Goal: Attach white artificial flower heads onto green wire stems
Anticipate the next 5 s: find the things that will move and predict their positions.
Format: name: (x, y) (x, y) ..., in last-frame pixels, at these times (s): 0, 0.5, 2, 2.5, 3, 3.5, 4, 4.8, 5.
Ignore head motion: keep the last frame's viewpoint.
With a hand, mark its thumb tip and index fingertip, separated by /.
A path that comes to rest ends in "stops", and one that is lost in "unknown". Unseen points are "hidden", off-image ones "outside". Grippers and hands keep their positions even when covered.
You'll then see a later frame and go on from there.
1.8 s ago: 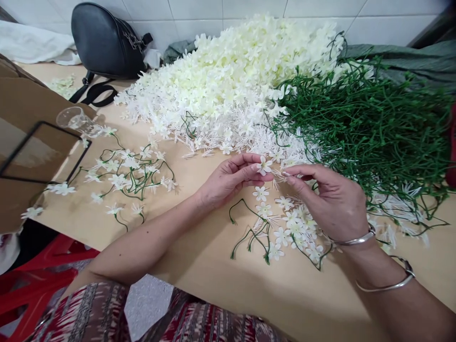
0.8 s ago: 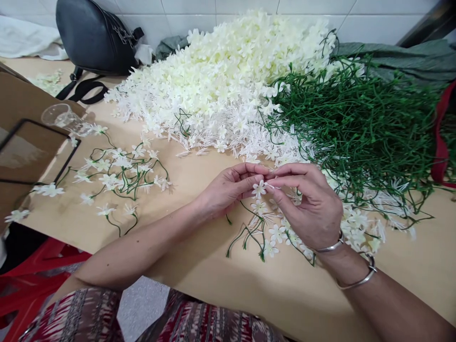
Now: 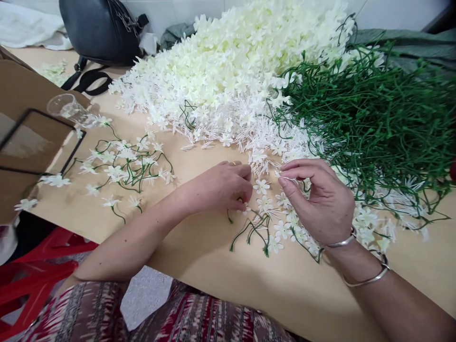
white flower head: (261, 186) (274, 172) (280, 176) (281, 177) (278, 179) (280, 179) (286, 173) (291, 169) (290, 169)
white plastic stamen: (276, 170) (280, 177) (283, 178) hidden hidden hidden (278, 169) (282, 168) (282, 168)
green wire stem: (243, 201) (243, 201) (243, 201) (243, 201) (243, 201) (243, 201) (243, 201) (258, 199) (261, 199)
left hand: (241, 208)/(242, 205) (288, 173)/(265, 175) (278, 178)/(274, 179) (284, 173)/(283, 170) (287, 179)/(270, 180) (284, 169)/(269, 174) (233, 212)/(233, 220) (261, 211)/(257, 210) (260, 195)/(259, 199)
right hand: (281, 178)/(279, 180) (280, 179)/(278, 181) (277, 182)/(278, 175) (283, 179)/(284, 188) (267, 189)/(274, 173) (277, 179)/(283, 181) (284, 174)/(289, 175) (287, 169)/(293, 170) (287, 170)/(294, 171)

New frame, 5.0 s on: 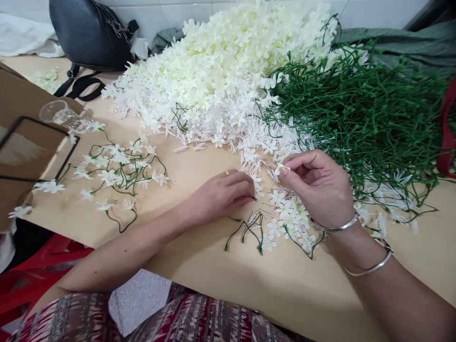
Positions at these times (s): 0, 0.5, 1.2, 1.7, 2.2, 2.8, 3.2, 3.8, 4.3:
white flower head: (281, 168) (268, 185) (258, 188) (259, 189) (258, 189) (260, 180) (260, 184) (256, 178) (228, 161)
white plastic stamen: (274, 167) (274, 181) hidden hidden hidden (267, 181) (269, 184) (263, 179) hidden
green wire stem: (253, 199) (252, 181) (253, 187) (253, 186) (253, 184) (252, 181) (254, 181) (248, 178) (221, 165)
left hand: (253, 195)/(252, 199) (261, 183)/(249, 183) (264, 191)/(251, 190) (264, 191)/(251, 193) (264, 190)/(251, 191) (261, 181)/(251, 182) (262, 183)/(252, 186) (254, 178)/(244, 179) (217, 161)/(224, 159)
right hand: (279, 169)/(285, 171) (261, 185)/(265, 183) (254, 192)/(259, 192) (252, 192)/(259, 191) (251, 192)/(256, 191) (258, 187)/(259, 174) (251, 189)/(261, 186) (259, 183)/(266, 180) (254, 195)/(251, 198)

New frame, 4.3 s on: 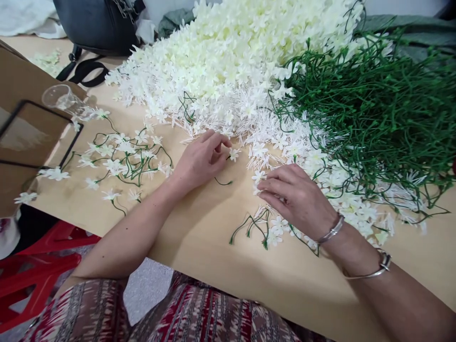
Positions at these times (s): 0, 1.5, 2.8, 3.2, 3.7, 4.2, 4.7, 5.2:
green wire stem: (223, 183) hidden hidden hidden hidden hidden (239, 182) (268, 180)
white flower head: (259, 177) (264, 167) (274, 171) (277, 168) (289, 162) (291, 164) (280, 175) (278, 182)
left hand: (223, 154)/(230, 151) (262, 166)/(262, 163) (272, 177)/(273, 166) (269, 179)/(274, 170) (264, 166)/(263, 147) (241, 186)/(238, 185) (240, 179)/(238, 183) (269, 184)/(264, 182)
right hand: (261, 189)/(257, 192) (271, 178)/(272, 182) (277, 171)/(278, 179) (278, 171)/(278, 177) (284, 164)/(288, 167) (285, 169)/(287, 170) (276, 176)/(278, 174) (270, 180)/(272, 180)

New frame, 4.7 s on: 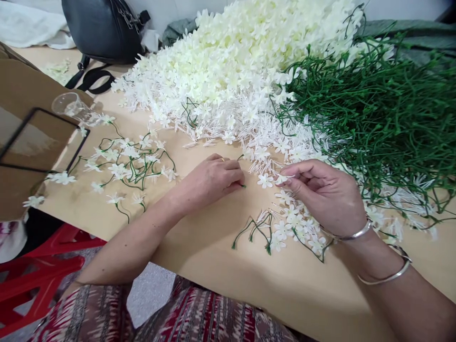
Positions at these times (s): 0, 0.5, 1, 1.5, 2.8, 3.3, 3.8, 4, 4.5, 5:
green wire stem: (242, 185) (270, 183) (269, 190) (265, 187) hidden (163, 192) stops
white flower head: (283, 179) (281, 186) (274, 190) (269, 189) hidden (147, 204) stops
white flower head: (265, 181) (265, 181) (265, 181) (265, 181) (265, 181) (272, 177) (264, 183) (262, 176) (260, 176) (258, 173)
left hand: (243, 183)/(240, 186) (272, 189)/(267, 186) (272, 193)/(266, 193) (271, 191)/(264, 190) (190, 119)/(224, 126) (268, 186)/(271, 173) (269, 184)/(265, 178) (259, 179)/(266, 169) (262, 180)/(249, 178) (266, 172)/(255, 173)
right hand: (279, 180)/(281, 178) (273, 185)/(275, 184) (264, 192)/(272, 191) (258, 191)/(267, 189) (284, 170)/(282, 172) (272, 179)/(271, 180) (270, 185)/(263, 184) (293, 167)/(283, 159) (306, 154)/(299, 155) (283, 171)/(279, 175)

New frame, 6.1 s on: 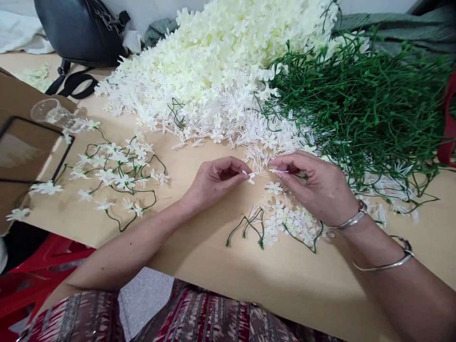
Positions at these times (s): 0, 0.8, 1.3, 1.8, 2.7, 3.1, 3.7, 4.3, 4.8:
white flower head: (250, 177) (260, 176) (263, 175) (266, 169) (260, 173) (259, 170) (261, 169) (259, 171) (261, 174)
white plastic stamen: (278, 171) (266, 178) hidden hidden hidden hidden hidden hidden hidden
left hand: (256, 176)/(247, 176) (266, 178)/(260, 178) (264, 182)/(261, 177) (263, 181)/(260, 168) (267, 176)/(252, 182) (264, 177)/(257, 178) (256, 176)/(260, 177) (255, 176)/(257, 180) (257, 179)/(258, 183)
right hand: (276, 171)/(269, 170) (261, 180)/(267, 186) (264, 178)/(268, 186) (262, 173)/(266, 173) (260, 177)/(263, 173) (260, 176)/(254, 177) (263, 174)/(258, 182) (262, 178)/(258, 181) (264, 179)/(259, 185)

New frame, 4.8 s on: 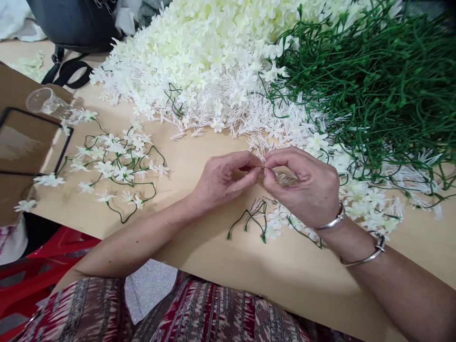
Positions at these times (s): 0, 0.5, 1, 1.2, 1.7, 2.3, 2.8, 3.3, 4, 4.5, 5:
white flower head: (264, 164) (264, 163) (261, 164) (264, 161) (264, 164) (280, 160) (256, 163) (243, 149) (245, 158) (246, 152) (240, 152)
white plastic stamen: hidden hidden hidden hidden hidden hidden hidden hidden hidden (252, 154) (283, 151)
left hand: (259, 170)/(261, 175) (265, 169)/(261, 174) (269, 167)/(257, 174) (271, 171)/(258, 169) (262, 169)/(250, 168) (207, 150)/(202, 152) (261, 173)/(259, 163) (243, 150)/(241, 145) (250, 163)/(246, 162) (248, 156)/(239, 156) (242, 151)/(238, 152)
right hand: (267, 171)/(262, 176) (268, 170)/(260, 177) (263, 171)/(260, 173) (262, 170)/(261, 171) (263, 164)/(270, 166) (273, 155)/(282, 161) (258, 161)/(259, 167) (245, 161)/(256, 149) (247, 162)/(245, 165) (257, 158)/(249, 155) (289, 153)/(282, 154)

